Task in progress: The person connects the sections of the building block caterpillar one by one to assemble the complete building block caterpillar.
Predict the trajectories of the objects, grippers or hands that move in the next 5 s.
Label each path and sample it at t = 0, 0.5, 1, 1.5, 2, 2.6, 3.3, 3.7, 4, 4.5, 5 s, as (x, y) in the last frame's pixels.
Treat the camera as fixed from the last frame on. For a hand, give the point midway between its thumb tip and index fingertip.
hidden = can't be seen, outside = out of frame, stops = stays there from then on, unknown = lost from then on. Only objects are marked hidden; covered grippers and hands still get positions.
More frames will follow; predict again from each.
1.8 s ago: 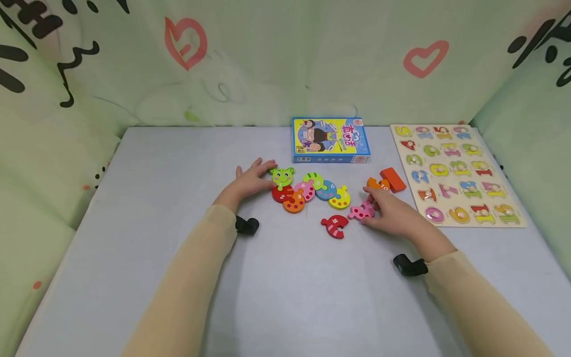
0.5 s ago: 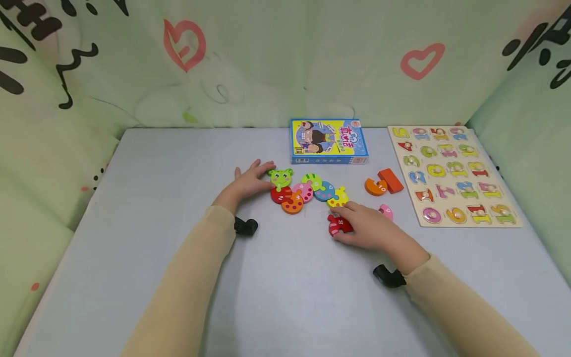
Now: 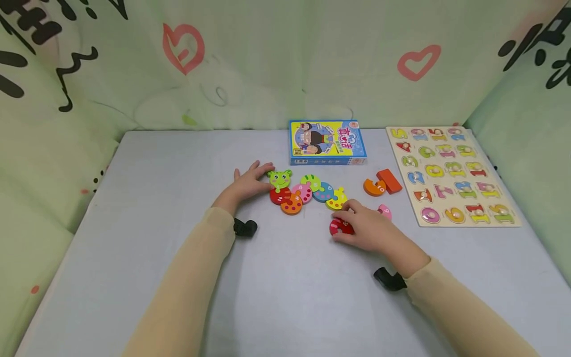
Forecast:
pink caterpillar block: (385, 212) (385, 212) (385, 212) (385, 212) (385, 212) (385, 212) (385, 212) (381, 214) (379, 212) (376, 210) (372, 202)
red caterpillar block: (341, 227) (341, 229) (343, 227) (350, 186) (346, 188) stops
right hand: (339, 227) (345, 229) (345, 228) (353, 188) (349, 189) (348, 192) (372, 193) (375, 208) (376, 208) (375, 210) (371, 202)

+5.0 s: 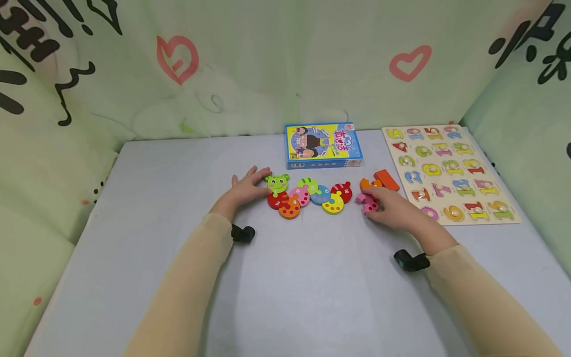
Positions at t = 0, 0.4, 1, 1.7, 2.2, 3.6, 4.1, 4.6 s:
pink caterpillar block: (368, 203) (364, 194) (352, 182) stops
orange curved caterpillar tail block: (369, 184) (369, 184) (369, 184) (369, 184) hidden (365, 169) (365, 173) (369, 177)
right hand: (369, 203) (365, 193) (355, 182) (353, 184) (354, 183) (371, 177) (369, 179) (372, 182)

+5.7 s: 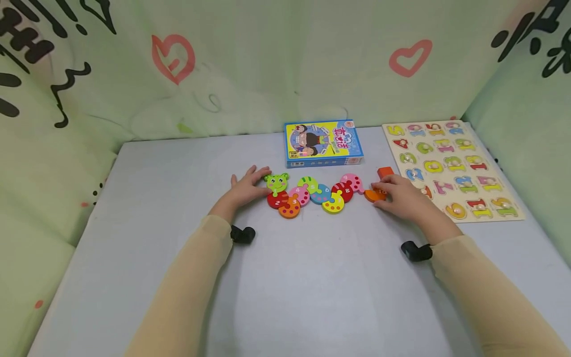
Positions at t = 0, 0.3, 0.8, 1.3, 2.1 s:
right hand: (379, 195) (379, 196) (374, 194) (367, 191) unknown

